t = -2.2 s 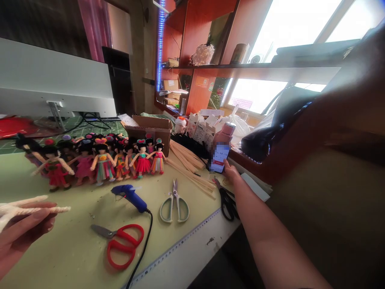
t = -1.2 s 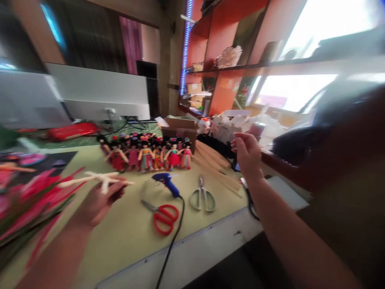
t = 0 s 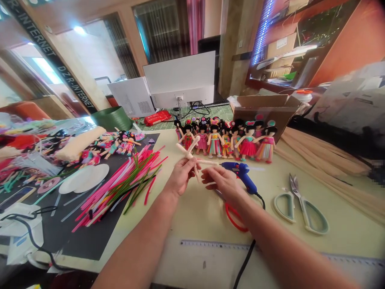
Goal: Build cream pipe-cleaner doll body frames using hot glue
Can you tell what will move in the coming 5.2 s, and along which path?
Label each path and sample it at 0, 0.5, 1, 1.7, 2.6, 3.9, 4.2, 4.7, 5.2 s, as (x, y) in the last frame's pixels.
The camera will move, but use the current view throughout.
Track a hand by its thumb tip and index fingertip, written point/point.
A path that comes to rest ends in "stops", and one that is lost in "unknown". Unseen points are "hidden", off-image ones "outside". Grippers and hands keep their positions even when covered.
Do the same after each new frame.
cream pipe-cleaner doll frame: (191, 157) (197, 159) (201, 160) (199, 157) (204, 164) (200, 160) stops
left hand: (197, 158)/(200, 160) (199, 160)/(204, 166) (200, 159)/(204, 170) (197, 158)/(204, 168) (205, 169)/(210, 170) (204, 162)/(204, 164) (202, 161)/(202, 163) (200, 162)/(200, 164) (205, 169)/(204, 162)
right hand: (206, 168)/(204, 174) (209, 169)/(208, 172) (205, 174)/(207, 180) (206, 175)/(207, 182) (209, 175)/(205, 180) (204, 173)/(196, 178) (200, 178)/(199, 181) (208, 169)/(204, 181) (205, 174)/(206, 178)

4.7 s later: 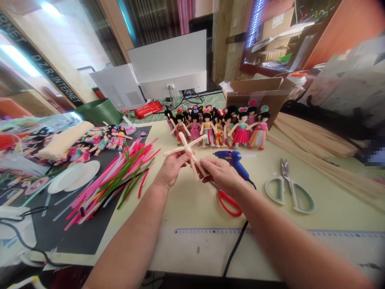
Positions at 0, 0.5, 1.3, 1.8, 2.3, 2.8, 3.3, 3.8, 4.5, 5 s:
cream pipe-cleaner doll frame: (189, 150) (190, 150) (191, 149) (191, 149) (188, 150) (188, 151) (177, 146) (176, 144) (181, 146) (179, 150)
left hand: (192, 152)/(192, 154) (196, 159)/(196, 152) (194, 158)/(194, 152) (193, 156)/(194, 152) (195, 157)/(192, 151) (190, 151)/(192, 153) (182, 148)/(182, 148) (182, 149)/(181, 147) (187, 151)/(187, 150) (185, 153)/(185, 151)
right hand: (199, 159)/(196, 171) (196, 164)/(198, 167) (198, 163)/(199, 166) (197, 163)/(198, 167) (195, 166)/(198, 169) (196, 168)/(197, 170) (196, 167)/(201, 178) (285, 139)/(281, 148) (325, 166)/(321, 165) (325, 171)/(321, 172)

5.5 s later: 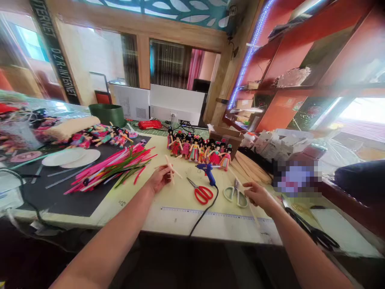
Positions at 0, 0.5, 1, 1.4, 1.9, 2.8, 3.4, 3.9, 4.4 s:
cream pipe-cleaner doll frame: (170, 167) (170, 170) (169, 170) (169, 170) (171, 169) (176, 149) (180, 145) (183, 148) (188, 172)
single cream pipe cleaner: (247, 197) (231, 197) (232, 195) (231, 194) (232, 189) (231, 188) (228, 186) (226, 181) (197, 170)
left hand: (172, 167)/(173, 166) (172, 172)/(172, 171) (172, 170)/(172, 171) (173, 173)/(171, 170) (174, 169)/(175, 172) (182, 148)/(182, 148) (186, 143)/(185, 143) (187, 146)/(188, 148) (201, 174)/(198, 171)
right hand: (245, 192)/(243, 187) (231, 188)/(231, 188) (227, 192)/(230, 191) (228, 185)/(231, 189) (245, 177)/(241, 175) (240, 148)/(243, 151) (227, 146)/(229, 152) (222, 146)/(222, 151) (194, 181)/(196, 182)

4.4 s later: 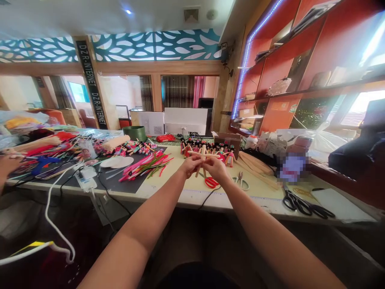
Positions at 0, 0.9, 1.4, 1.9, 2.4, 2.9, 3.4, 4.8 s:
cream pipe-cleaner doll frame: (198, 159) (205, 164) (210, 167) (208, 167) (201, 164) (190, 158) (193, 154) (193, 157)
single cream pipe cleaner: (204, 159) (209, 162) (211, 163) (209, 164) (205, 162) (232, 175) stops
blue hot glue gun: (214, 165) (214, 165) (214, 165) (214, 165) (214, 165) (214, 165) (214, 163) (208, 157)
left hand: (206, 158)/(205, 158) (215, 169)/(214, 166) (214, 173)/(217, 168) (211, 165)/(211, 167) (202, 162)/(203, 165) (190, 157)/(192, 159) (194, 155)/(194, 155) (193, 160)/(195, 159)
right hand: (202, 164)/(204, 165) (210, 169)/(212, 167) (213, 167)/(214, 170) (208, 168)/(209, 172) (203, 168)/(203, 171) (223, 166)/(224, 169) (210, 167)/(214, 168) (203, 159)/(204, 163)

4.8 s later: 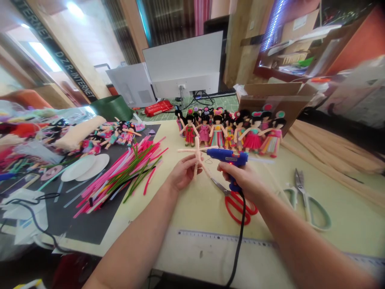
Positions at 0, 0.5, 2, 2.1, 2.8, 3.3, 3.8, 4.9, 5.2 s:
right hand: (219, 164)/(220, 170) (215, 165)/(218, 170) (215, 168)/(216, 172) (215, 167)/(217, 172) (216, 166)/(218, 172) (215, 166)/(214, 170) (214, 166)/(211, 164) stops

